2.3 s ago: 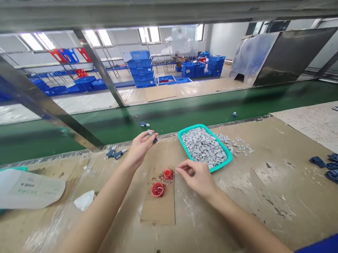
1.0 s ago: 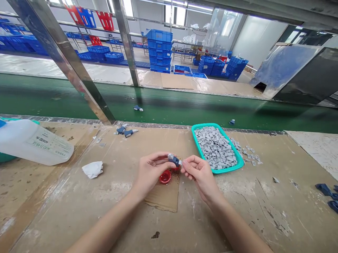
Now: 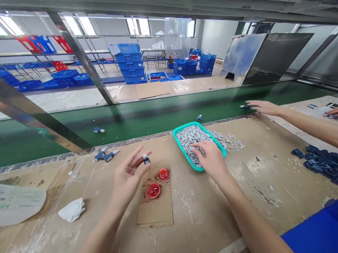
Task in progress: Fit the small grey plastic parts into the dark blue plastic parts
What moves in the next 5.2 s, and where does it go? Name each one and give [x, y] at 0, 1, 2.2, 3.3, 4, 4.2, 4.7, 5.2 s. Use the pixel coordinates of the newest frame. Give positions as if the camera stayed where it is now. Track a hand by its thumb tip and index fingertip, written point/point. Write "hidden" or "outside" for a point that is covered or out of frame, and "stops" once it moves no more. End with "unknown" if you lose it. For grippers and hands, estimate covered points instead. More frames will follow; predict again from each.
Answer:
dark blue plastic part: [146, 160] [87, 135] [87, 135] [87, 135] [87, 135] [87, 135] [87, 135] hidden
dark blue plastic part: [199, 117] [184, 118] [135, 175] [164, 181] [137, 161] [143, 140] [128, 131] [128, 131]
dark blue plastic part: hidden [222, 112] [222, 112] [222, 112] [222, 112] [222, 112] [222, 112] [172, 114]
small grey plastic part: hidden [186, 153] [164, 174] [157, 187] hidden hidden hidden hidden
left hand: [152, 163]/[143, 145] [190, 114]/[187, 112] [133, 182]/[123, 183] [157, 192]/[147, 191] [140, 164]/[138, 150] [143, 145]/[146, 131] [182, 115]/[182, 111] [177, 115]/[175, 114]
right hand: [192, 151]/[189, 149] [179, 158]/[183, 152] [163, 173]/[168, 176] [156, 184]/[163, 188] [199, 151]/[197, 150] [197, 151]/[196, 153] [193, 149]/[187, 144] [195, 146]/[193, 149]

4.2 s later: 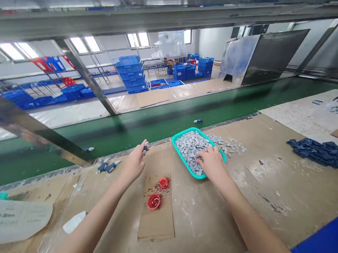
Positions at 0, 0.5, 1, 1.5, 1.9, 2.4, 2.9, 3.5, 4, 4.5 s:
dark blue plastic part: [146, 148] [132, 139] [132, 139] [132, 139] [132, 139] [132, 139] [132, 139] [132, 139] [132, 139] hidden
dark blue plastic part: [198, 121] [198, 121] [178, 118] [111, 183] [113, 204] [114, 206] [127, 212] [136, 211] [128, 174] [140, 137]
small grey plastic part: hidden hidden hidden [171, 179] [163, 186] [162, 186] [154, 197] hidden hidden hidden
left hand: [143, 155]/[147, 141] [181, 122]/[181, 117] [176, 123]/[174, 121] [116, 175]/[122, 170] [130, 194]/[126, 188] [135, 196]/[131, 192] [148, 200]/[143, 195] [153, 203]/[152, 198] [138, 173]/[137, 162] [141, 141]/[144, 132]
right hand: [197, 158]/[197, 160] [193, 156]/[186, 152] [193, 155]/[191, 157] [172, 180]/[173, 180] [162, 184]/[167, 186] [161, 185]/[166, 186] [154, 195]/[159, 197] [154, 203]/[159, 201] [196, 156]/[194, 156] [194, 156]/[193, 158]

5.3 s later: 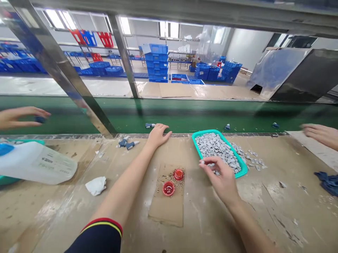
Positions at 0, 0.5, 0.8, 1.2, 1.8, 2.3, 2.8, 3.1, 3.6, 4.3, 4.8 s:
dark blue plastic part: [228, 126] [228, 126] [228, 126] [228, 126] [228, 126] [208, 117] [203, 175] [203, 178] [202, 179] [187, 153] [171, 131]
small grey plastic part: [202, 162] [182, 174] [182, 172] [180, 175] [182, 175] [189, 171] [198, 179] [197, 178] hidden hidden hidden
left hand: [171, 133]/[170, 129] [171, 132]/[168, 127] [171, 132]/[168, 126] [171, 132]/[168, 125] [182, 121]/[178, 123] [201, 121]/[197, 121] [185, 174]/[183, 167] [191, 178]/[189, 170] [195, 183]/[195, 178] [182, 160]/[179, 147] [171, 137]/[168, 130]
right hand: [203, 165]/[203, 163] [183, 173]/[185, 175] [182, 171]/[186, 174] [180, 172]/[192, 173] [182, 177]/[184, 177] [191, 173]/[188, 175] [201, 180]/[201, 182] [199, 181]/[199, 182] [195, 181]/[200, 174] [224, 162]/[221, 160] [220, 164]/[219, 163]

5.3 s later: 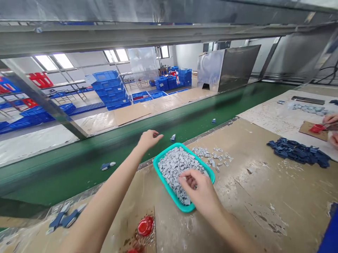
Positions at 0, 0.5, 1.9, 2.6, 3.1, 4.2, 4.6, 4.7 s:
dark blue plastic part: [173, 138] [153, 146] outside outside [113, 212] [48, 219] stops
small grey plastic part: hidden [173, 193] [142, 241] outside hidden hidden hidden hidden
small grey plastic part: hidden hidden hidden hidden hidden [175, 185] [148, 237] [147, 235]
left hand: [163, 136]/[159, 135] [157, 149]/[157, 147] outside/[117, 251] outside [123, 214]/[117, 191] [122, 194]/[127, 188] stops
right hand: [181, 178]/[180, 181] [172, 197]/[169, 194] [140, 243]/[163, 226] outside/[157, 242] [178, 191]/[178, 188] [181, 190]/[175, 185] [150, 237]/[149, 232] [148, 238]/[149, 231]

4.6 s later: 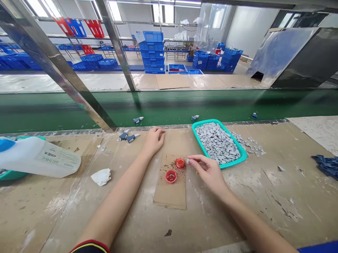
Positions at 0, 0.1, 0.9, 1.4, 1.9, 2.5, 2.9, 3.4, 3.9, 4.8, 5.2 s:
dark blue plastic part: [195, 118] [195, 118] [195, 118] [195, 118] [172, 117] [201, 163] [201, 170] [205, 170] [169, 129] [147, 121] [138, 118]
small grey plastic part: hidden hidden hidden hidden hidden hidden hidden hidden hidden [193, 155] [181, 160]
left hand: [164, 134]/[166, 132] [164, 134]/[166, 132] [164, 134]/[166, 133] [164, 134]/[166, 132] [173, 116]/[172, 114] [177, 162]/[169, 156] [183, 170]/[178, 163] [186, 173]/[184, 170] [158, 133]/[158, 124] [157, 121]/[158, 113] [161, 121]/[163, 117]
right hand: [190, 161]/[187, 160] [188, 161]/[186, 159] [182, 160]/[183, 163] [181, 160]/[183, 163] [188, 158]/[188, 161] [194, 160]/[194, 164] [190, 164]/[190, 166] [187, 171]/[186, 169] [218, 146]/[218, 145] [195, 155]/[193, 157] [181, 157]/[192, 159]

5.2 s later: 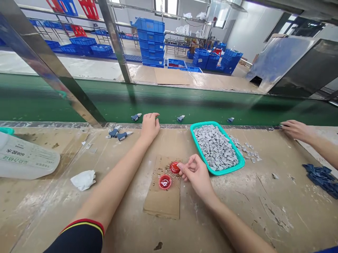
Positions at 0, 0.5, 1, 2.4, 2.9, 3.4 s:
dark blue plastic part: [181, 118] [175, 116] [166, 146] [159, 118] [148, 119] [148, 119]
small grey plastic part: [178, 165] [175, 166] [190, 164] hidden hidden hidden
left hand: [157, 119]/[160, 115] [179, 117]/[176, 115] [166, 149]/[167, 139] [159, 127]/[160, 114] [134, 123]/[122, 106] unknown
right hand: [179, 162]/[190, 164] [177, 165]/[193, 163] [193, 163]/[201, 165] [216, 150]/[215, 146] [217, 149]/[215, 151] [207, 161]/[201, 157]

